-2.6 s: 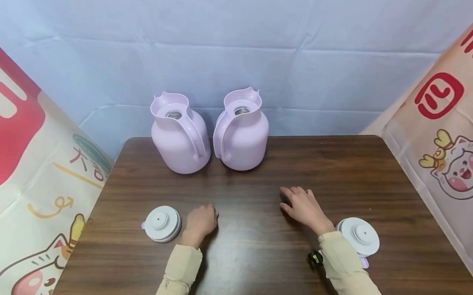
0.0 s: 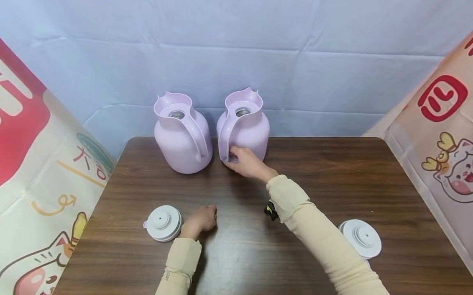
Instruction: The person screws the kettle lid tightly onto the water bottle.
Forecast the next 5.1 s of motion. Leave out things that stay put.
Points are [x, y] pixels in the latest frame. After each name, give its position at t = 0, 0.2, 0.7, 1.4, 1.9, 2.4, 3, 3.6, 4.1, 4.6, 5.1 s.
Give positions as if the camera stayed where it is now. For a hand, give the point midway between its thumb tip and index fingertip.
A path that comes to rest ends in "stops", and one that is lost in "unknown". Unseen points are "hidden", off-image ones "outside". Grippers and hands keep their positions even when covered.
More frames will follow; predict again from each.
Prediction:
lilac thermos jug: [244, 135] [242, 136] [242, 136] [245, 138] [253, 141] [264, 146] [275, 152] stops
left hand: [221, 215] [221, 215] [221, 216] [220, 215] [220, 216] [220, 216] [220, 215] [221, 215] [211, 209] [192, 216] [184, 222]
right hand: [233, 160] [237, 161] [244, 162] [252, 165] [261, 169] [272, 176] [282, 185] [283, 188] stops

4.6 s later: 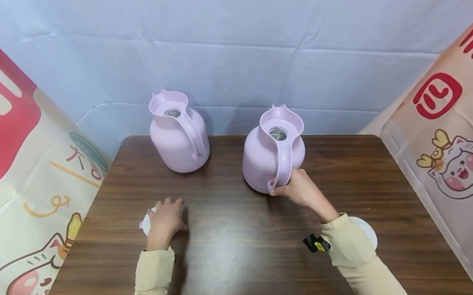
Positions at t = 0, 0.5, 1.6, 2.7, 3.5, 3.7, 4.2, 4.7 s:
lilac and white screw lid: [155, 221] [163, 221] [166, 220] [183, 208] [198, 197] [202, 195] [209, 189] [215, 181]
left hand: [189, 215] [182, 222] [178, 217] [196, 201] [213, 196] [216, 194] [223, 190] [226, 180]

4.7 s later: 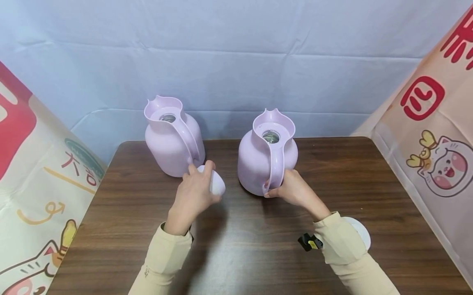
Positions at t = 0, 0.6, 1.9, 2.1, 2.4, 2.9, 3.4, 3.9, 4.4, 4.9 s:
lilac and white screw lid: [209, 183] [212, 168] [232, 131] [241, 127] [242, 122] [256, 115] [268, 119] [275, 120] [280, 121] [281, 123]
left hand: [221, 183] [221, 167] [243, 133] [252, 130] [254, 125] [268, 117] [276, 119] [282, 118] [286, 120] [286, 121]

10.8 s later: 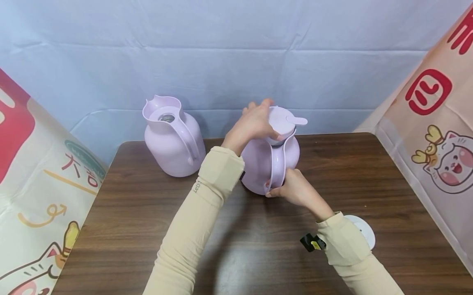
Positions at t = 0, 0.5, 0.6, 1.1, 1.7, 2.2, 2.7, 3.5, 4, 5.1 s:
left hand: [282, 121] [276, 122] [274, 123] [263, 112] [264, 110] [265, 109] [262, 112] [261, 114] [260, 118] [258, 120]

